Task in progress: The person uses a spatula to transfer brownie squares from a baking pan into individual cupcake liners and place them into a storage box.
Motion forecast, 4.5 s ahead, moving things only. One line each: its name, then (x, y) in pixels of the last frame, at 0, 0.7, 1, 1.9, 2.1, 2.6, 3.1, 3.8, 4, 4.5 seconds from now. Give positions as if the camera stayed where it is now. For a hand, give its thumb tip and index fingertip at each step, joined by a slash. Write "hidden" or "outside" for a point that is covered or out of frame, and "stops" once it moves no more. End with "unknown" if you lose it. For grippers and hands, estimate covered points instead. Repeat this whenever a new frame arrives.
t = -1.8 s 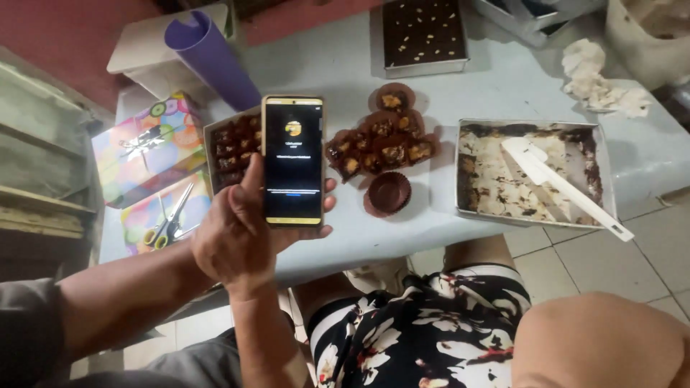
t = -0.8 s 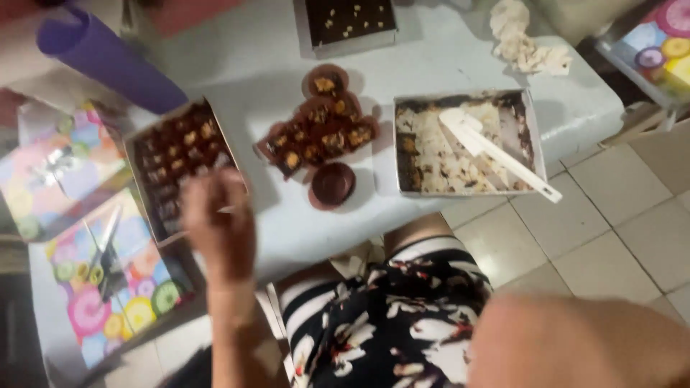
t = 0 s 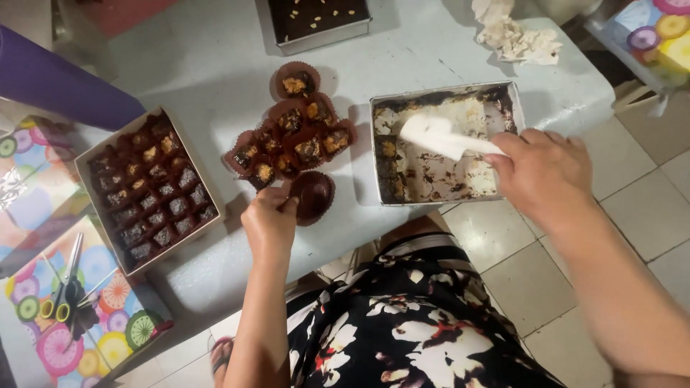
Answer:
white plastic spatula: (461, 142) (427, 141) (425, 141) (399, 149) (434, 133) (412, 162) (407, 160) (453, 144) (447, 153) (421, 165)
brown cupcake liner: (309, 196) (303, 199) (388, 219) (380, 220) (381, 218) (383, 222) (387, 221) (343, 155) (345, 148) (352, 159)
brownie square: (387, 149) (387, 149) (387, 149) (387, 149) (387, 149) (387, 149) (389, 143) (399, 108) (386, 122) (359, 156)
left hand: (289, 202)/(287, 195) (287, 201)/(289, 185) (373, 197)/(379, 195) (369, 196)/(377, 194) (368, 198)/(378, 194) (372, 200)/(383, 184) (373, 198)/(383, 170) (329, 163)/(320, 159) (334, 159)/(325, 149) (368, 171)/(347, 141)
right hand: (494, 153)/(489, 140) (460, 140)/(462, 139) (456, 141)/(465, 141) (426, 150)/(432, 158) (474, 139)/(474, 145) (447, 168)/(447, 172) (431, 177)/(433, 173) (463, 162)/(465, 151) (479, 170)/(469, 156) (479, 163)/(446, 163)

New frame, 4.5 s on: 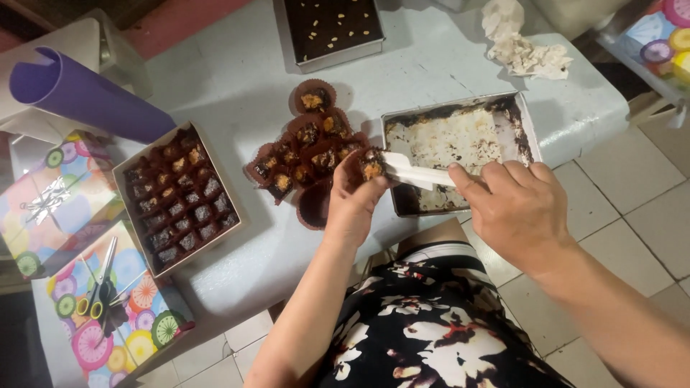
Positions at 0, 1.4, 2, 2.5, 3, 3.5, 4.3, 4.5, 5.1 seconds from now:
white plastic spatula: (429, 176) (464, 183) (425, 182) (435, 151) (416, 162) (416, 178) (428, 176) (428, 173) (438, 167)
nearly empty metal baking pan: (459, 154) (459, 154) (454, 154) (439, 130) (441, 127) (447, 129) (448, 128) (449, 129) (444, 131)
brown cupcake liner: (364, 170) (282, 119) stops
brownie square: (371, 167) hidden (284, 120) stops
brownie square: hidden hidden hidden hidden (395, 165) (393, 160) (395, 151) (395, 147) (396, 144)
left hand: (379, 181)/(360, 153) (347, 123)/(334, 101) (393, 205)/(383, 182) (390, 192)/(381, 164) (393, 192)/(380, 165) (398, 200)/(383, 172) (399, 193)/(382, 169) (397, 194)/(381, 170) (298, 207)/(278, 200)
right hand: (485, 174)/(454, 174) (500, 192)/(498, 177) (458, 179)/(455, 177) (475, 156)/(460, 166) (461, 156)/(459, 181) (443, 195)/(443, 192) (455, 201)/(453, 183) (450, 196)/(450, 180) (455, 184)/(461, 171)

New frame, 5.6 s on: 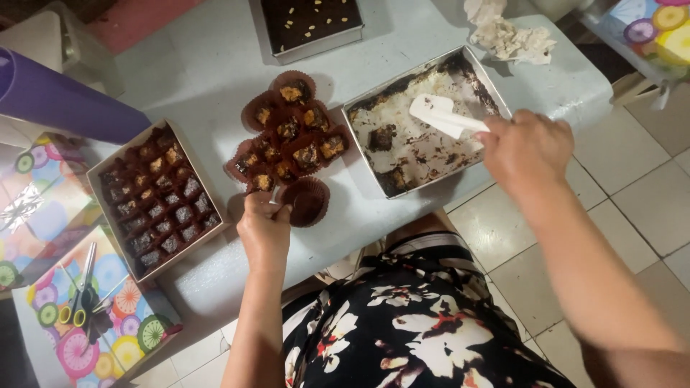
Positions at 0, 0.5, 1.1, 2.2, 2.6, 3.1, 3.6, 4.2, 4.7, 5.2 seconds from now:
white plastic spatula: (458, 121) (427, 137) (414, 138) (392, 192) (370, 199) (351, 194) (350, 175) (345, 169) (409, 135) (471, 142)
brown cupcake liner: (304, 202) (305, 200) (298, 199) (283, 197) (276, 196) (264, 186) (295, 171) (302, 185) (223, 154) (231, 146)
brownie square: (382, 138) (372, 140) (363, 135) (331, 197) (309, 205) (285, 197) (294, 175) (307, 183) (225, 154) (233, 146)
left hand: (283, 210)/(271, 201) (280, 206)/(279, 200) (269, 201)/(268, 195) (261, 192)/(259, 185) (265, 187)/(258, 185) (253, 193)/(255, 177) (298, 200)/(285, 168) (297, 208)/(296, 169) (195, 145)/(223, 135) (219, 106)/(220, 115)
right hand: (483, 132)/(483, 121) (447, 140)/(442, 131) (431, 145)/(428, 135) (417, 198)/(405, 183) (391, 202)/(384, 192) (376, 199)/(368, 185) (373, 184)/(373, 169) (391, 154)/(369, 156) (441, 137)/(448, 128) (506, 157)/(510, 139)

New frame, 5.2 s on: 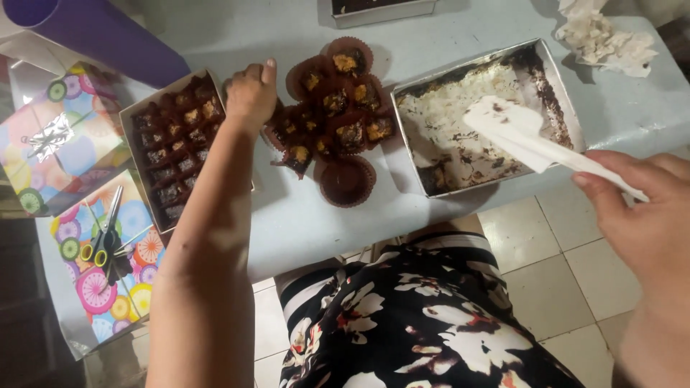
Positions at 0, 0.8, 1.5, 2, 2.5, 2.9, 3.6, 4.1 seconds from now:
white plastic spatula: (544, 147) (480, 164) (451, 169) (455, 171) (483, 184) (481, 187) (482, 184) (474, 177)
nearly empty metal baking pan: (486, 117) (490, 127) (503, 143) stops
left hand: (271, 58)/(266, 68) (413, 176)/(399, 137) (424, 194)/(399, 146) stops
right hand: (582, 170)/(593, 151) (509, 167)/(509, 159) (475, 167)/(495, 183) (488, 187)/(481, 168) (522, 177)/(516, 190) (520, 186)/(511, 206) (509, 192)/(508, 186) (494, 180)/(483, 177)

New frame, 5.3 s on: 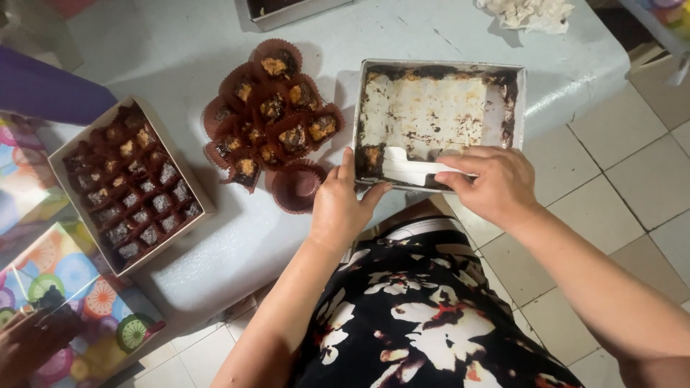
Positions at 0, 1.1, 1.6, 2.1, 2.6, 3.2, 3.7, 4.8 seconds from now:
white plastic spatula: (427, 168) (447, 156) (391, 215) (367, 186) (352, 184) (358, 169) (472, 128) (543, 132)
nearly empty metal baking pan: (439, 126) (432, 129) (432, 129) (432, 129) (432, 129) (432, 129) (432, 129) (468, 105)
brown cupcake liner: (299, 186) (298, 186) (290, 187) (309, 178) (315, 186) (291, 181) (175, 121) (194, 137)
brownie square: (371, 161) (379, 136) (324, 218) (303, 181) (301, 190) (290, 182) (175, 121) (195, 137)
left hand: (387, 190)/(345, 150) (278, 192)/(266, 184) (268, 194)/(262, 199) (309, 202)/(284, 186) (313, 211)/(292, 176) (286, 204)/(274, 164) (155, 80)/(165, 97) (401, 200)/(378, 186)
right hand: (436, 176)/(437, 161) (458, 166)/(464, 148) (412, 226)/(401, 203) (383, 197)/(388, 177) (382, 186)/(377, 169) (394, 162)/(389, 150) (502, 149)/(518, 133) (502, 160)/(510, 170)

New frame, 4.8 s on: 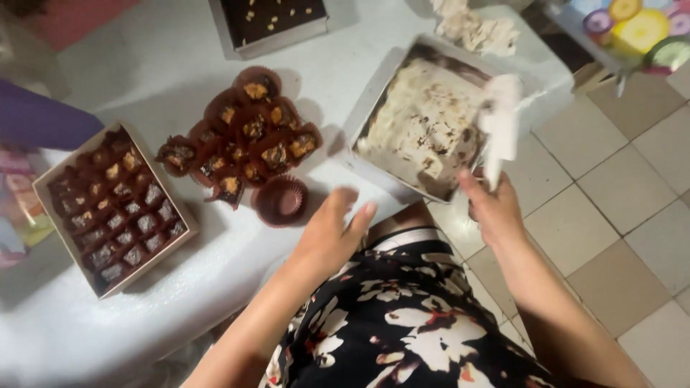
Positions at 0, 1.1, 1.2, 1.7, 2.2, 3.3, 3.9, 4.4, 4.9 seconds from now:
white plastic spatula: (498, 140) outside outside (265, 112) (270, 80) (250, 58) outside hidden hidden
brown cupcake liner: (225, 111) (225, 111) (225, 111) (221, 117) (217, 118) hidden hidden (194, 142) (194, 142)
brownie square: (227, 113) (227, 113) (227, 113) (223, 118) (218, 118) hidden hidden (197, 143) (197, 143)
brown cupcake liner: (206, 135) (206, 135) (206, 135) (200, 139) (201, 137) hidden hidden hidden (193, 150)
brownie square: (208, 135) (208, 135) (208, 135) (204, 139) (205, 136) hidden hidden hidden (194, 151)
brown cupcake liner: (176, 155) (176, 155) (176, 155) (175, 155) (175, 152) hidden hidden (167, 170) (167, 170)
brownie square: (177, 155) (177, 155) (177, 155) (179, 154) (176, 153) hidden hidden (169, 170) (169, 170)
cluster of brownies in brown liners: (254, 138) (254, 138) (254, 138) (248, 139) (239, 141) (245, 147) (205, 165) stops
left hand: (372, 207)/(352, 196) (246, 233)/(242, 195) (244, 215)/(238, 180) (246, 194)/(150, 157) (213, 178)/(150, 154) (208, 90)/(211, 88) outside (293, 288)/(306, 247) (268, 254)/(262, 240)
right hand: (464, 167)/(473, 176) outside (387, 12)/(404, 6) (296, 171)/(305, 133) (270, 137)/(299, 113) (253, 100)/(276, 99) outside unknown

